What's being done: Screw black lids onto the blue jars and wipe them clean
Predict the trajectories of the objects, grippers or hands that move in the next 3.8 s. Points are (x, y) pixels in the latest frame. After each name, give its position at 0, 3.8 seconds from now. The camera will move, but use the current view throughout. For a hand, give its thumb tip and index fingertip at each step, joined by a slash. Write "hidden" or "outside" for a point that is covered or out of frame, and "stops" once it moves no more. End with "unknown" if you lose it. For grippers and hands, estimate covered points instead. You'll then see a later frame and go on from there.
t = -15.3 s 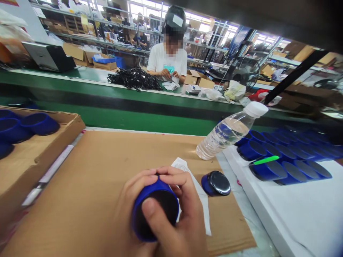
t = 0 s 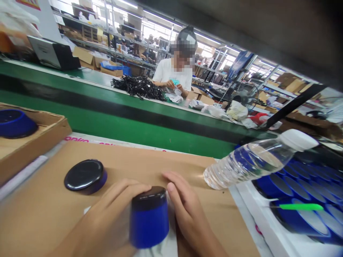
blue jar with black lid: (150, 216) (148, 227)
left hand: (134, 215)/(151, 193) outside/(140, 201)

